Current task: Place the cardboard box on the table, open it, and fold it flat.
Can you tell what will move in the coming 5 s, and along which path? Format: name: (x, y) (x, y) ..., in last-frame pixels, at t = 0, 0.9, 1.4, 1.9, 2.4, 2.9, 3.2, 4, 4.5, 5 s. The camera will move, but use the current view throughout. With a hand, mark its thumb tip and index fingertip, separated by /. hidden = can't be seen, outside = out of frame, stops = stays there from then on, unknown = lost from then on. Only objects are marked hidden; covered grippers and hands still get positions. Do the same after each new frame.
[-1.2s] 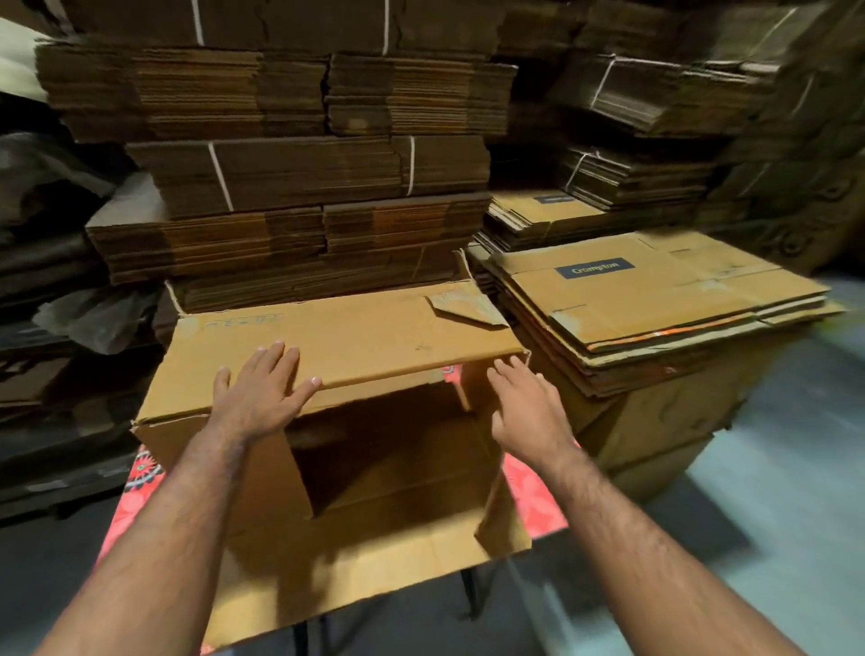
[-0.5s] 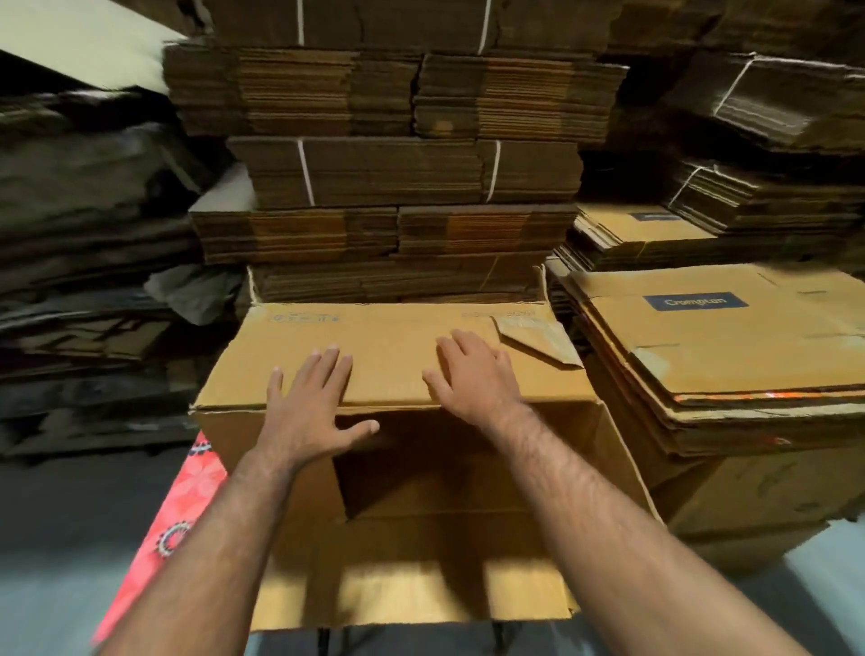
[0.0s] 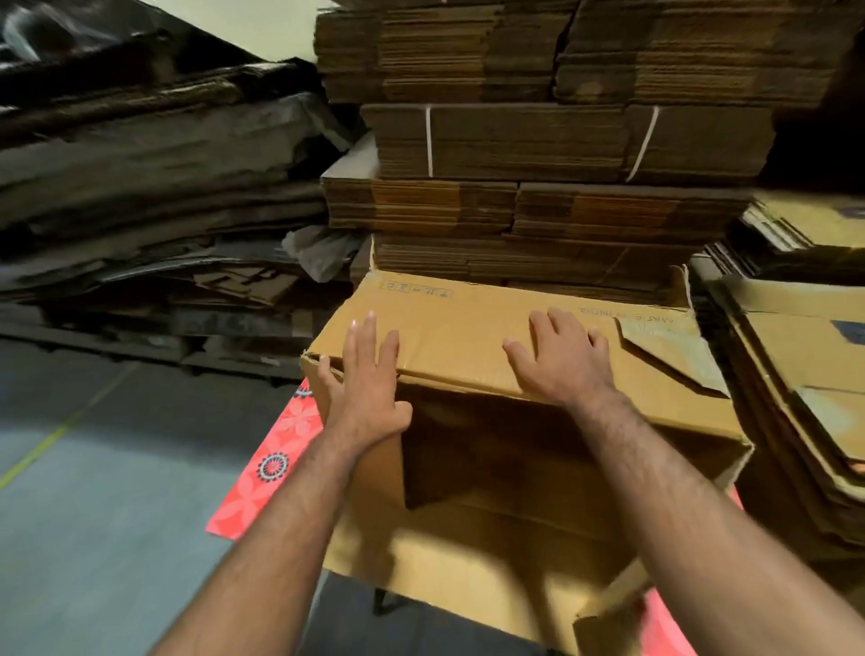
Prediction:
brown boAt cardboard box: (514, 426) (382, 411) (401, 431) (403, 427) (420, 438) (443, 447) (451, 427) (442, 337) (742, 214) outside
left hand: (400, 407)/(393, 331) (190, 403)/(197, 408) (227, 469)/(235, 471) (196, 489)/(228, 501) (270, 518)/(274, 524) (331, 515)/(325, 533) (347, 492)/(341, 490) (328, 327)/(308, 317) (557, 180)/(516, 177) outside
right hand: (510, 337)/(533, 314) (358, 365)/(391, 335) (363, 449)/(388, 383) (349, 523)/(360, 488) (482, 550)/(509, 568) (544, 555)/(546, 565) (539, 533)/(554, 534) (685, 399)/(733, 396) outside outside

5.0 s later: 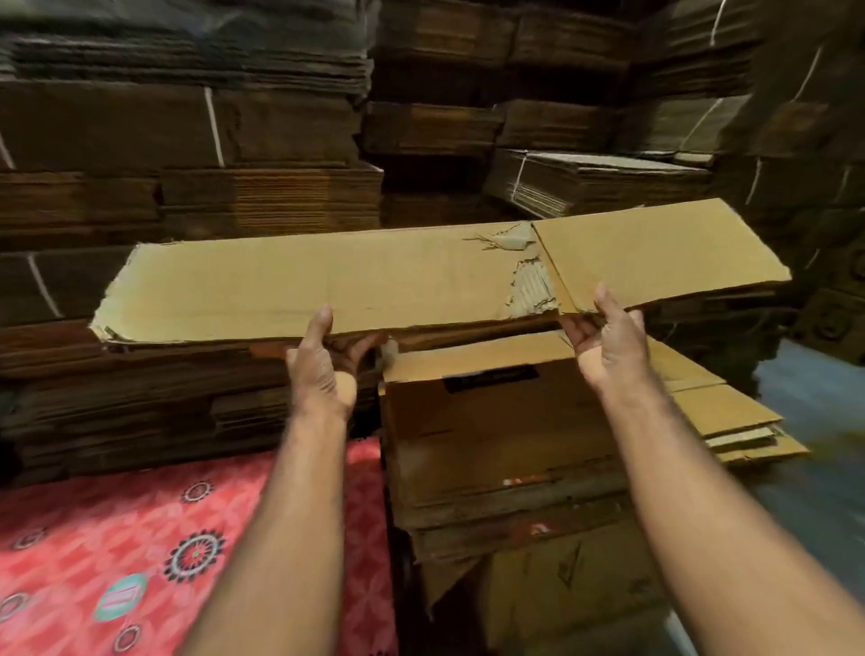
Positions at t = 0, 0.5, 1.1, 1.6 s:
brown boAt cardboard box: (453, 277) (562, 397) (576, 399) (577, 396)
left hand: (334, 311)/(314, 316) (512, 468)/(493, 475) (488, 476)/(470, 490) (485, 481)/(504, 511)
right hand: (593, 290)/(603, 299) (643, 445)/(688, 457) (646, 474)/(704, 458) (641, 456)/(676, 451)

